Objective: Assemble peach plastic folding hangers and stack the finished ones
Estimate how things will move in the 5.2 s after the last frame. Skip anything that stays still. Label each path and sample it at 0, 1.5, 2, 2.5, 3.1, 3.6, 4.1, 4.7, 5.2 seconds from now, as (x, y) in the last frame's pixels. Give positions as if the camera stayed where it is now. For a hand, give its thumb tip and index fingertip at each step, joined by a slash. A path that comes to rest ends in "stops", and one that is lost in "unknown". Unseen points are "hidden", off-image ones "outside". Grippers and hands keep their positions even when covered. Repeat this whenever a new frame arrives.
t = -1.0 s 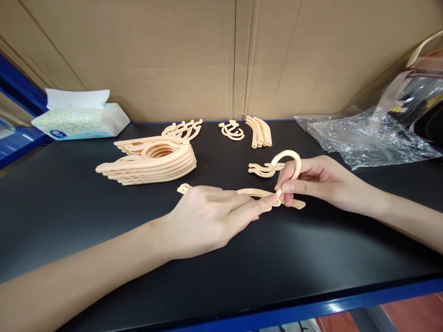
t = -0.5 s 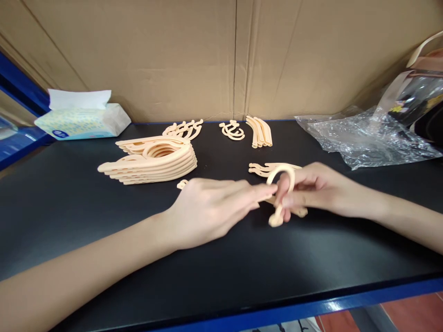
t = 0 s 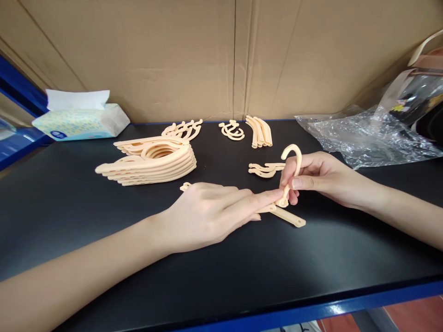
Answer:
peach plastic hanger hook: (298, 167) (295, 171) (301, 165) (266, 156) (251, 166) (255, 167) (253, 170) (256, 175) (258, 180)
peach plastic hanger arm: (232, 198) (230, 198) (224, 196) (215, 202) (212, 217) (210, 216) (208, 217) (206, 218) (206, 223)
peach plastic hanger arm: (271, 209) (271, 209) (271, 209) (268, 197) (276, 193) (281, 198) stops
left hand: (257, 212)/(277, 195) (256, 209)/(270, 196) (248, 199)/(260, 187) (249, 193)/(254, 189) (249, 192)/(244, 206) (254, 189)/(242, 217) (251, 189)/(248, 215) (254, 194)/(256, 210) (254, 203)/(247, 226)
right hand: (286, 186)/(286, 190) (277, 193)/(284, 196) (275, 201)/(277, 201) (281, 199)/(267, 201) (277, 198)/(270, 198) (275, 204)/(270, 198) (274, 206)/(267, 195) stops

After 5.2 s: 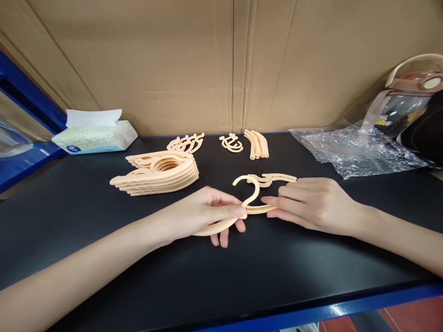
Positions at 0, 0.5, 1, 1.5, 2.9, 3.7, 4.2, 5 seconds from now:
peach plastic hanger hook: (257, 189) (257, 189) (258, 190) (256, 187) (263, 194) (265, 190) (271, 185) (269, 182)
peach plastic hanger arm: (210, 230) (210, 229) (212, 230) (211, 229) (214, 233) (213, 226) (214, 216) (205, 211)
peach plastic hanger arm: (278, 207) (278, 208) (279, 212) stops
left hand: (253, 210)/(247, 232) (259, 210)/(242, 233) (265, 213)/(244, 234) (261, 208)/(251, 227) (255, 219)/(249, 236) (256, 222)/(248, 235) (253, 214)/(254, 229) (245, 214)/(241, 213)
right hand: (272, 213)/(267, 201) (274, 213)/(266, 201) (274, 218)/(265, 205) (274, 219)/(264, 207) (274, 224)/(270, 212) (274, 225)/(267, 213) (275, 223)/(268, 222) (271, 220)/(264, 219)

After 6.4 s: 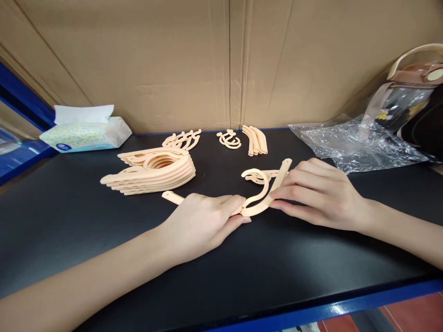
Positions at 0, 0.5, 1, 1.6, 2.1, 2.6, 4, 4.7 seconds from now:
peach plastic hanger arm: (273, 193) (270, 192) (265, 189) (263, 194) stops
left hand: (246, 217)/(234, 219) (247, 219)/(235, 219) (247, 218)/(238, 215) (248, 222)/(244, 213) (249, 222)/(244, 213) (247, 223)/(244, 214) (244, 223)/(246, 211) (245, 223)/(248, 211)
right hand: (274, 202)/(273, 197) (273, 203)/(263, 195) (274, 206)/(259, 193) (271, 204)/(259, 193) (273, 204)/(257, 191) (273, 204)/(259, 192) (276, 202)/(260, 189) (275, 200)/(259, 185)

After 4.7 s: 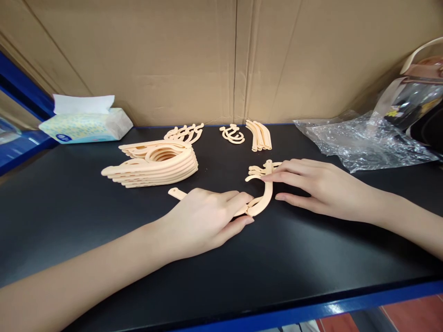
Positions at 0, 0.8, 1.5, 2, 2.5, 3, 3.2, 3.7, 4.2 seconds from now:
right hand: (279, 196)/(263, 181) (280, 191)/(263, 171) (279, 190)/(265, 174) (279, 191)/(264, 174) (280, 192)/(263, 174) (280, 192)/(264, 174) (280, 192)/(264, 175) (282, 189)/(263, 178) (281, 190)/(271, 186)

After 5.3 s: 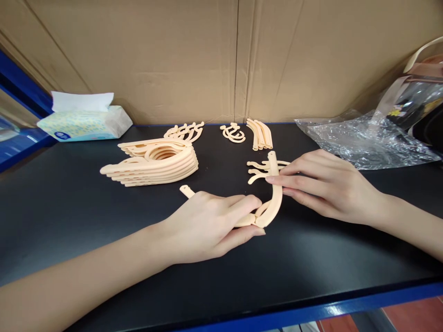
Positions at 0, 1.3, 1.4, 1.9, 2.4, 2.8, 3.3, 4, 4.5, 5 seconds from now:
peach plastic hanger arm: (278, 191) (276, 187) (276, 188) (278, 191) (274, 182) (275, 190) stops
left hand: (261, 229)/(251, 219) (255, 228)/(265, 210) (254, 225)/(265, 207) (258, 230)/(258, 216) (251, 219)/(258, 208) (252, 219)/(256, 214) (253, 224)/(254, 218) (255, 226)/(254, 222) (257, 221)/(254, 217) (246, 223)/(247, 226)
right hand: (287, 189)/(266, 182) (282, 217)/(265, 184) (282, 215)/(262, 179) (282, 221)/(268, 188) (278, 207)/(262, 179) (279, 202)/(266, 184) (278, 200)/(271, 190) (278, 204)/(276, 197) (278, 206)/(281, 205) (277, 207)/(268, 194)

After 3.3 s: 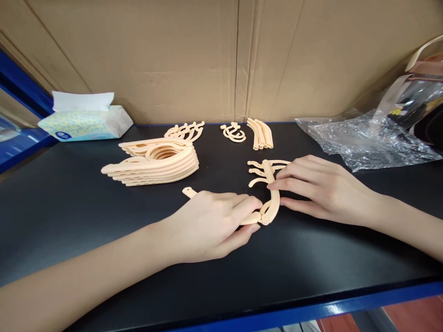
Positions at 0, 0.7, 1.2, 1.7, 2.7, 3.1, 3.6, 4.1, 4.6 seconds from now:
peach plastic hanger hook: (272, 190) (271, 190) (272, 188) (273, 191) (282, 189) (283, 183) (284, 183) (291, 187) (285, 206)
peach plastic hanger arm: (221, 214) (222, 214) (221, 211) (218, 212) (219, 211) (220, 211) (229, 207) (242, 213) (251, 223)
peach plastic hanger arm: (275, 191) (273, 191) (274, 189) (276, 192) (285, 192) (286, 186) (289, 187) (295, 186) (279, 194)
left hand: (254, 223)/(255, 217) (256, 225)/(255, 221) (258, 220)/(255, 216) (247, 222)/(248, 225) (250, 217)/(255, 217) (254, 219)/(259, 214) (260, 225)/(259, 217) (259, 222)/(257, 219) (262, 230)/(274, 214)
right hand: (279, 199)/(272, 189) (279, 203)/(277, 196) (279, 205)/(282, 204) (278, 206)/(269, 193) (282, 192)/(274, 180) (294, 172)/(277, 166) (280, 181)/(284, 178) (286, 181)/(281, 177) (287, 225)/(262, 205)

